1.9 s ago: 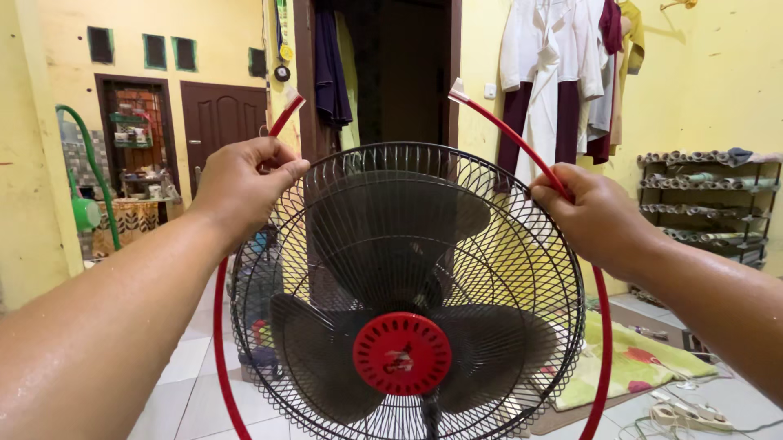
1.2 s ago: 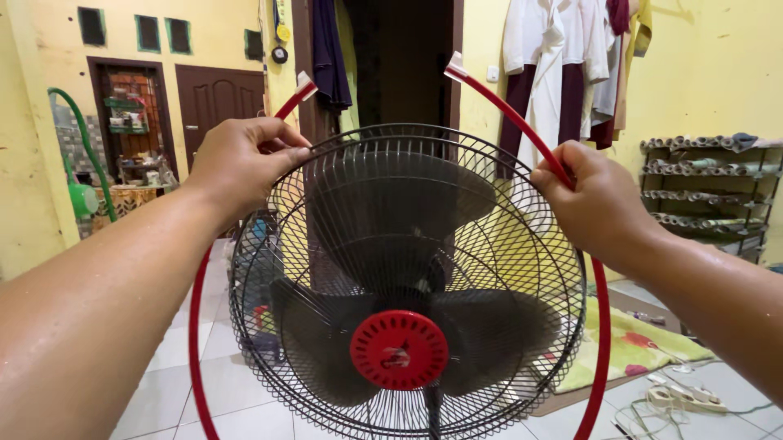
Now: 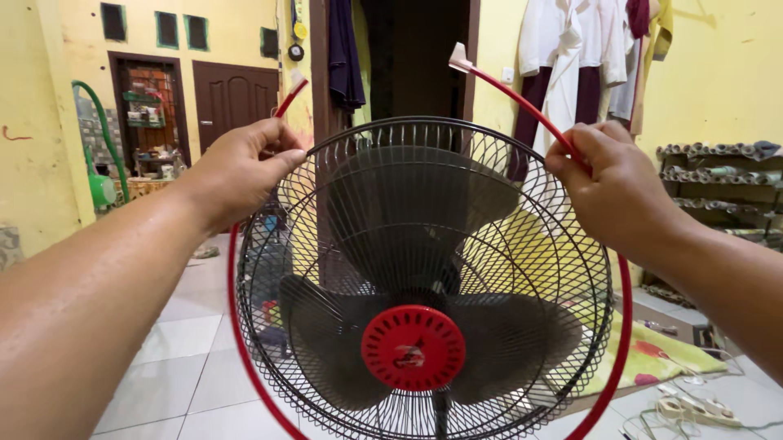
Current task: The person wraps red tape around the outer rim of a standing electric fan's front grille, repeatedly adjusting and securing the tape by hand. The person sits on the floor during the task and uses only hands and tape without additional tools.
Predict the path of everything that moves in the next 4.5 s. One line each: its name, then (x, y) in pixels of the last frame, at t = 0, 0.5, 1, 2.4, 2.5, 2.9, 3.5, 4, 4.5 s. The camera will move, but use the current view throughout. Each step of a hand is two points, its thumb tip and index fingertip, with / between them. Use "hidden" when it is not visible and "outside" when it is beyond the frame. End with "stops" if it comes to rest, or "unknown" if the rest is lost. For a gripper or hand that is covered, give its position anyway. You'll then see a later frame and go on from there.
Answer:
red plastic rim strip: (624, 342) (631, 353) (632, 352) (282, 397) (277, 400) (273, 392) (249, 404) outside outside
left hand: (305, 154)/(304, 161) (308, 156)/(304, 161) (313, 157)/(309, 157) (310, 144)/(308, 160) (306, 143)/(307, 160) (304, 142)/(304, 159) (189, 154)/(176, 141) (207, 237)/(219, 218) (251, 376)/(247, 365)
right hand: (548, 157)/(556, 156) (552, 158)/(561, 162) (546, 159)/(553, 159) (537, 150)/(528, 154) (542, 154)/(527, 156) (532, 159)/(516, 137) (635, 230)/(623, 227) (611, 308)/(610, 308) (591, 354)/(591, 351)

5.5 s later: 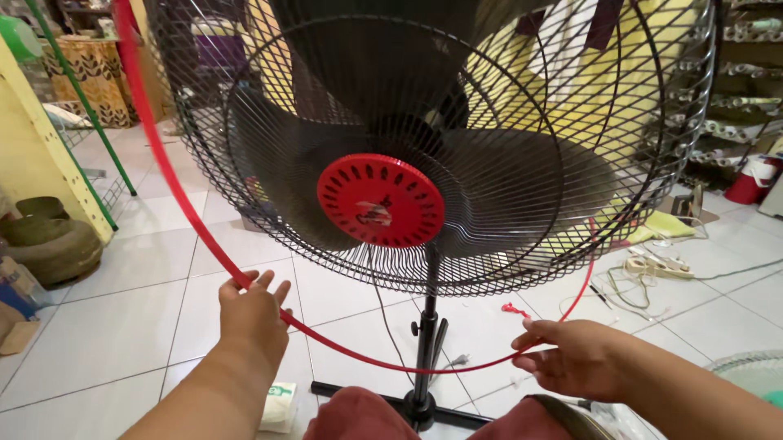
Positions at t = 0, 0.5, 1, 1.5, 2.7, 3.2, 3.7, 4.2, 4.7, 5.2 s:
red plastic rim strip: (404, 369) (403, 326) (413, 308) (403, 301) (411, 298) (416, 294) (411, 294) (412, 297) (415, 300) (420, 297)
left hand: (260, 286)/(254, 272) (286, 310)/(285, 289) (295, 283)/(297, 284) (312, 265)/(329, 260) (302, 265)/(320, 258) (312, 250)/(329, 246) (288, 263)/(329, 262) (289, 247)/(316, 249) (301, 224)/(325, 227) (290, 232)/(324, 224)
right hand: (528, 329)/(520, 349) (547, 298)/(526, 312) (541, 298)/(526, 298) (500, 287)/(488, 290) (498, 286)/(496, 291) (511, 281)/(495, 279) (512, 272)/(500, 272) (507, 275)/(489, 276) (514, 274)/(495, 283) (567, 246)/(514, 269)

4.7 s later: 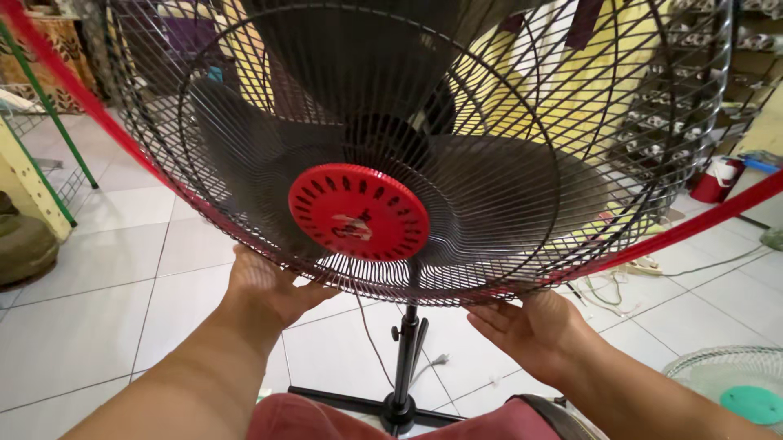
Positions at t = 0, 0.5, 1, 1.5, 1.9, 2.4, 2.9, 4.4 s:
red plastic rim strip: (398, 298) (403, 296) (404, 299) (406, 304) (412, 312) (407, 312) (413, 341) (526, 344)
left hand: (271, 212)/(300, 217) (259, 221)/(299, 214) (214, 217)/(285, 207) (251, 193)/(286, 199) (193, 206)/(263, 199) (191, 216)/(263, 205) (246, 277)/(263, 279) (524, 373)/(521, 383)
right hand: (505, 272)/(483, 281) (564, 242)/(505, 266) (585, 237)/(540, 256) (646, 207)/(577, 222) (665, 184)/(596, 198) (681, 179)/(633, 171) (706, 249)/(656, 236) (581, 387)/(558, 380)

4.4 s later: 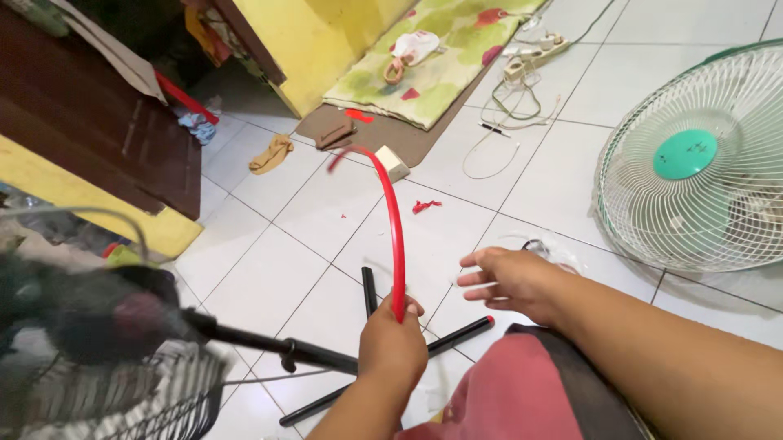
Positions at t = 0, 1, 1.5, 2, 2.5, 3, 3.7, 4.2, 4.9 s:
red plastic rim strip: (399, 275) (414, 253) (407, 267) (407, 267) (407, 269) (403, 273) (395, 241) (359, 228) (381, 246)
clear plastic bag: (551, 251) (551, 251) (528, 266) (517, 272) (515, 280) (496, 288) (433, 228) (427, 284) (444, 369)
left hand: (412, 308)/(417, 317) (420, 270)/(420, 275) (417, 275)/(420, 283) (417, 274)/(421, 283) (418, 276)/(422, 285) (414, 283)/(417, 291) (410, 232)/(414, 270) (378, 228)/(392, 230) (388, 247)/(392, 241)
right hand: (482, 262)/(464, 266) (506, 305)/(508, 298) (520, 317)/(519, 317) (513, 315)/(516, 314) (509, 333)/(513, 325) (506, 326)/(520, 324) (441, 250)/(437, 244) (411, 262)/(413, 284) (369, 227)/(355, 246)

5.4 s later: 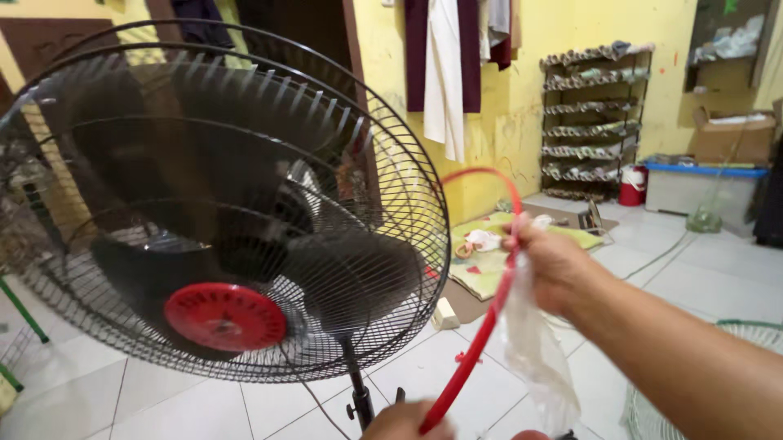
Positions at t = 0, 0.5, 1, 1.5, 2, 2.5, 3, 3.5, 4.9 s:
red plastic rim strip: (471, 357) (381, 391) (329, 383) (318, 419) (317, 388) (308, 383) (315, 400) (314, 424) (325, 399)
black standing fan with wire grille: (232, 232) (232, 232) (232, 232) (232, 232) (232, 232) (260, 224) (305, 218) (309, 219) (309, 233)
clear plastic bag: (536, 348) (521, 341) (505, 350) (497, 368) (496, 354) (490, 353) (504, 353) (506, 359) (507, 359)
left hand: (451, 422)/(439, 416) (235, 437)/(215, 426) (157, 439)/(158, 436) (158, 380)/(168, 383) (159, 352)/(171, 360) (101, 324)/(143, 321) (109, 334)/(152, 362) (92, 336)/(152, 369) (176, 391)/(188, 388)
right hand: (517, 215)/(502, 232) (494, 249)/(476, 258) (481, 270)/(473, 291) (472, 292)/(465, 306) (466, 279)/(461, 289) (456, 288)/(455, 298) (482, 283)/(482, 291) (490, 273)/(483, 285) (484, 283)/(472, 300)

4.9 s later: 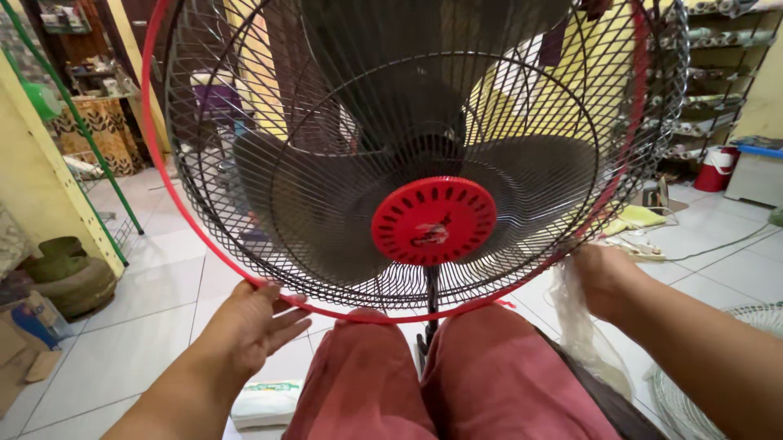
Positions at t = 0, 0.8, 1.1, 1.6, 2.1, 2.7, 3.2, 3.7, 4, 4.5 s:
red plastic rim strip: (398, 320) (406, 305) stops
clear plastic bag: (582, 320) (580, 349) (575, 349) (569, 341) (567, 341) (567, 338) (574, 323) (597, 325) (604, 319) (625, 302)
left hand: (271, 285)/(279, 285) (302, 291)/(309, 280) (298, 293)/(308, 281) (276, 277)/(294, 270) (267, 279)/(287, 274) (256, 278)/(289, 275) (276, 271)/(279, 262) (240, 258)/(290, 260) (254, 253)/(272, 244) (239, 246)/(256, 229)
right hand: (571, 241)/(553, 256) (532, 273)/(524, 281) (543, 269)/(533, 274) (533, 262)/(516, 269) (528, 255)/(509, 275) (528, 244)/(523, 277) (558, 221)/(535, 262) (563, 237)/(549, 252) (574, 214)/(563, 235) (611, 190)/(596, 205)

